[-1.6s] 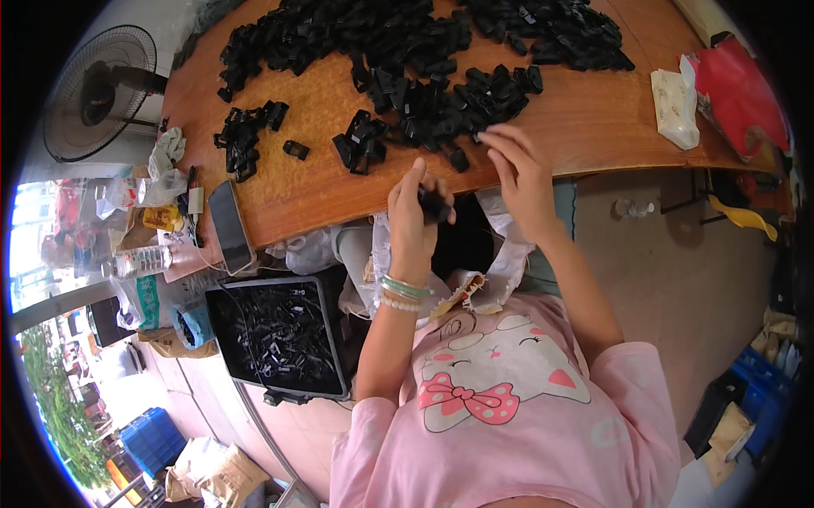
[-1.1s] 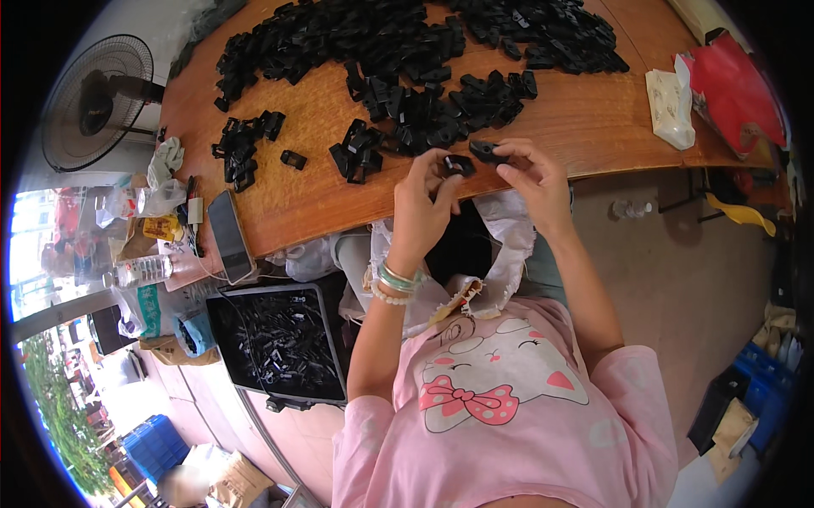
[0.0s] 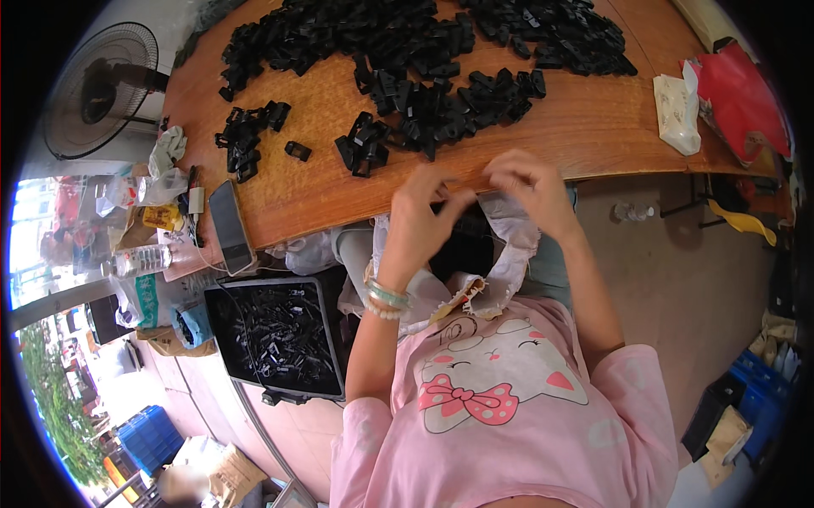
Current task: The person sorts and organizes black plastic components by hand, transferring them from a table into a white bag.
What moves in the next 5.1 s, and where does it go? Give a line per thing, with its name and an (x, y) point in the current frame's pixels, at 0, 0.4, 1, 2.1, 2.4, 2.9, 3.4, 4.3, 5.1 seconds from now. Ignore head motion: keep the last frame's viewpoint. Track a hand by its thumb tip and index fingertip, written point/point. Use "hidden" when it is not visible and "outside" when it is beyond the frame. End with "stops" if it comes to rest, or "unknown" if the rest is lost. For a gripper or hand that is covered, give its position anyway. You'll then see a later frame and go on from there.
black plastic frame: hidden (396, 117) (420, 143) (418, 202) hidden hidden hidden hidden hidden
black plastic insert: hidden (512, 123) (481, 150) (439, 197) hidden hidden hidden hidden hidden
black plastic frame: hidden hidden hidden (402, 162) (404, 164) (415, 176) (433, 192) hidden hidden
black plastic insert: hidden hidden hidden (429, 144) (432, 140) (458, 153) (446, 185) hidden hidden
black plastic frame: hidden hidden hidden hidden hidden (379, 162) (379, 162) (379, 162) (394, 186)
left hand: (455, 192)/(455, 171) (401, 139)/(409, 111) (415, 148)/(415, 128) (425, 207)/(415, 186) (396, 178)/(396, 178) (424, 186)/(413, 165) (445, 201)/(441, 180) (419, 194)/(409, 187) (422, 182)/(402, 168)
right hand: (499, 181)/(489, 164) (527, 132)/(524, 119) (493, 167)/(493, 145) (431, 196)/(422, 177) (441, 165)/(425, 144) (457, 168)/(452, 144) (455, 181)/(451, 174) (458, 171)/(459, 163) (440, 168)/(439, 148)

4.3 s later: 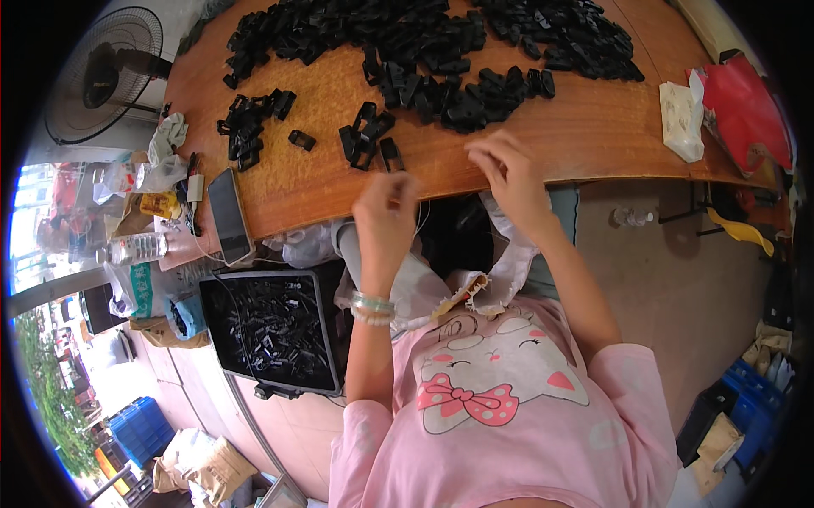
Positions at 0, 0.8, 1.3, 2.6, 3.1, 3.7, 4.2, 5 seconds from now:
black plastic frame: (390, 154) (402, 178) (426, 181) hidden hidden hidden hidden hidden
black plastic insert: hidden (448, 152) (435, 169) hidden hidden hidden hidden hidden
black plastic frame: hidden hidden hidden (386, 123) (368, 112) (421, 164) (434, 189) (454, 203)
black plastic insert: hidden hidden hidden (470, 103) (488, 135) (468, 143) (451, 177) (466, 194)
left hand: (425, 189)/(415, 181) (428, 177)/(409, 163) (439, 186)/(440, 176) (390, 127)/(375, 120) (370, 130)/(361, 119) (437, 170)/(422, 149) (461, 200)/(449, 176) (465, 216)/(458, 186)
right hand: (465, 167)/(465, 160) (447, 164)/(447, 143) (450, 180)/(445, 163) (468, 117)/(458, 95) (481, 142)/(477, 124) (478, 156)/(475, 133) (466, 186)/(458, 169) (471, 208)/(470, 176)

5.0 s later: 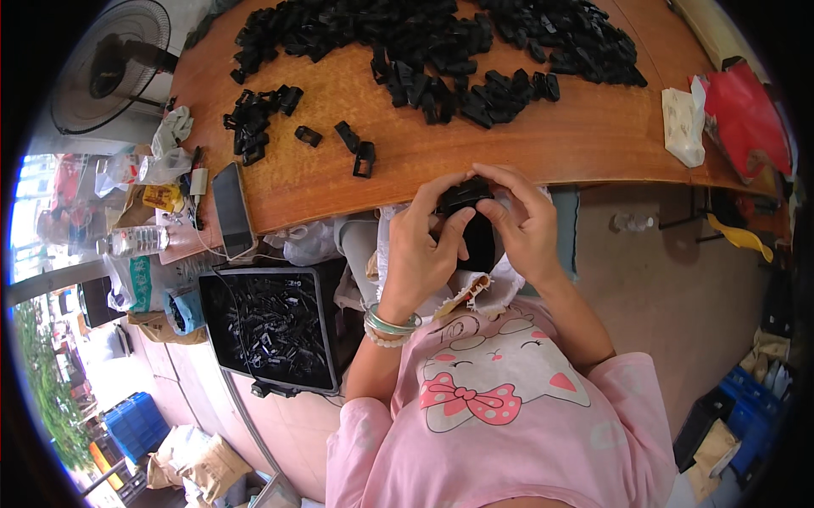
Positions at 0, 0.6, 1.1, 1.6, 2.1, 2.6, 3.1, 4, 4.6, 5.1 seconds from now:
white woven bag: (476, 279) (476, 279) (476, 248) (477, 249) (486, 240) (461, 250) stops
black plastic buckle: hidden hidden hidden hidden hidden hidden (457, 191) (455, 216) hidden hidden
black plastic frame: (365, 159) (365, 159) (365, 159) (365, 159) (365, 159) (365, 159) (365, 159) (365, 159) (365, 159) (393, 156)
left hand: (468, 214)/(461, 184) (430, 201)/(435, 194) (490, 299)/(487, 300) (487, 307)/(482, 308) (479, 298)/(475, 296) (478, 277)/(471, 271) (476, 230)/(452, 224) (463, 226)/(456, 202) (345, 165)/(345, 155) (392, 173)/(392, 148)
right hand: (475, 205)/(474, 174) (512, 215)/(506, 204) (521, 291)/(531, 285) (525, 301)/(537, 298) (530, 298)/(535, 283) (524, 136)/(520, 117) (473, 190)/(465, 166) (477, 227)/(466, 204) (485, 118)/(487, 109) (474, 135)/(463, 113)

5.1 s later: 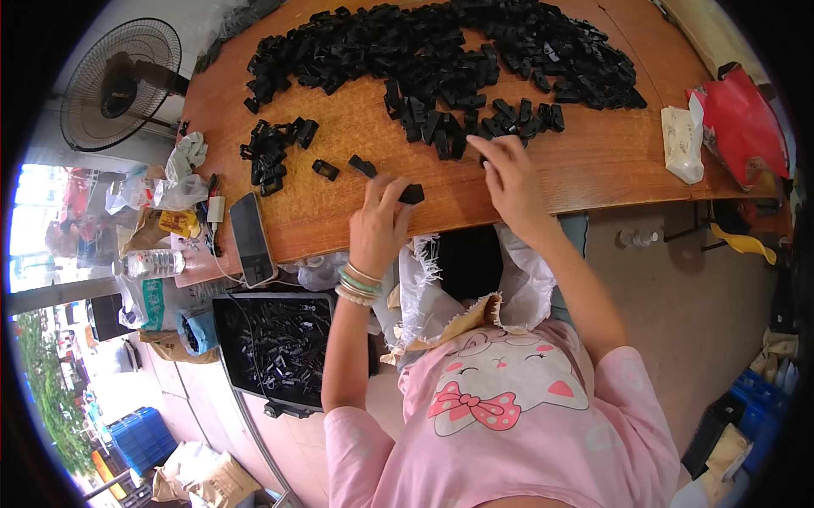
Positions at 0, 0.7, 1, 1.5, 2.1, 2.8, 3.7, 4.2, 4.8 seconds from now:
black plastic frame: (408, 193) (463, 221) hidden hidden hidden hidden hidden hidden hidden
black plastic insert: (488, 157) (476, 212) hidden hidden hidden hidden hidden hidden hidden
black plastic frame: (362, 166) (362, 166) (362, 166) (391, 182) (469, 218) (459, 216) hidden hidden hidden
black plastic insert: hidden (508, 148) (508, 148) (508, 166) (483, 209) (475, 210) hidden hidden hidden
black plastic frame: (326, 169) (326, 169) (326, 169) (326, 169) (326, 169) (326, 169) (322, 174) (421, 187) (442, 202)
black plastic insert: hidden hidden hidden hidden hidden hidden hidden (458, 176) (456, 194)
left hand: (407, 208)/(407, 184) (470, 235)/(467, 213) (435, 215)/(430, 202) (390, 185)/(389, 165) (479, 227)/(478, 206) (467, 220)/(467, 206) (324, 164)/(319, 180) (411, 195)/(400, 177) (451, 210)/(444, 190)
right hand: (484, 170)/(473, 149) (478, 227)/(470, 205) (504, 229)/(494, 215) (501, 169)/(502, 152) (499, 212)/(491, 199) (483, 225)/(477, 212) (465, 156)/(459, 140) (467, 189)/(468, 169) (464, 212)/(458, 186)

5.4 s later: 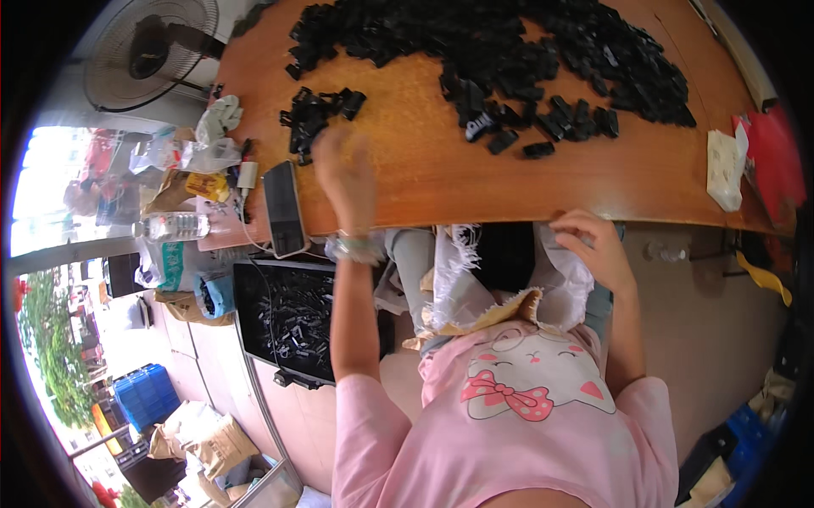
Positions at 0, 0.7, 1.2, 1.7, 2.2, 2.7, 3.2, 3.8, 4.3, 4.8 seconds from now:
bunch of black plastic parts: (315, 117) (444, 130) (445, 144) stops
black plastic frame: hidden (301, 167) (321, 159) (511, 220) (515, 222) hidden hidden hidden hidden hidden
black plastic insert: (538, 150) (526, 150) (545, 171) (537, 211) (532, 215) hidden hidden hidden hidden hidden
black plastic frame: hidden hidden hidden (420, 181) (420, 181) (416, 182) (483, 208) (499, 219) (503, 218) hidden
black plastic insert: hidden hidden (505, 147) (505, 147) (505, 147) (501, 148) (512, 191) (511, 210) (518, 212) hidden
left hand: (366, 142)/(351, 134) (448, 125)/(418, 101) (326, 169)/(320, 156) (514, 237)/(504, 201) (514, 230)/(508, 204) (409, 183)/(403, 178) (469, 210)/(476, 199) (498, 224)/(498, 209) (505, 230)/(502, 205) (505, 244)/(501, 231)
right hand: (559, 241)/(553, 229) (538, 166)/(532, 147) (545, 180)/(546, 160) (537, 226)/(537, 200) (528, 230)/(520, 207) (506, 161)/(498, 146) (512, 204)/(514, 183) (517, 223)/(517, 208) (522, 227)/(518, 212) (551, 193)/(546, 180)

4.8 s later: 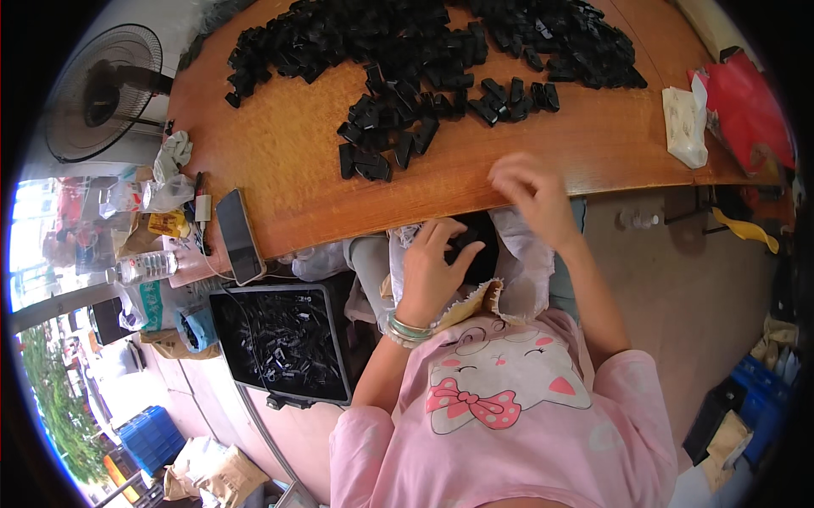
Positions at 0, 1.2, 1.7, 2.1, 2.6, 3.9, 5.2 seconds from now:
black plastic frame: hidden (406, 209) (462, 209) (466, 224) (456, 223) hidden hidden
black plastic insert: hidden (532, 136) (482, 203) (483, 199) (491, 216) hidden hidden
black plastic frame: hidden (377, 160) (377, 160) (377, 160) (377, 160) (382, 160) (475, 224)
black plastic insert: hidden hidden (517, 142) (517, 142) (517, 142) (519, 140) (493, 215)
left hand: (460, 236)/(454, 224) (398, 216)/(390, 204) (477, 216)/(464, 202) (472, 227)/(473, 212) (475, 236)/(463, 210) (373, 164)/(374, 153) (474, 233)/(477, 199)
right hand: (503, 178)/(496, 165) (546, 140)/(531, 118) (480, 208)/(483, 187) (483, 213)/(483, 193) (491, 223)/(490, 204) (529, 152)/(518, 139) (488, 228)/(484, 194)

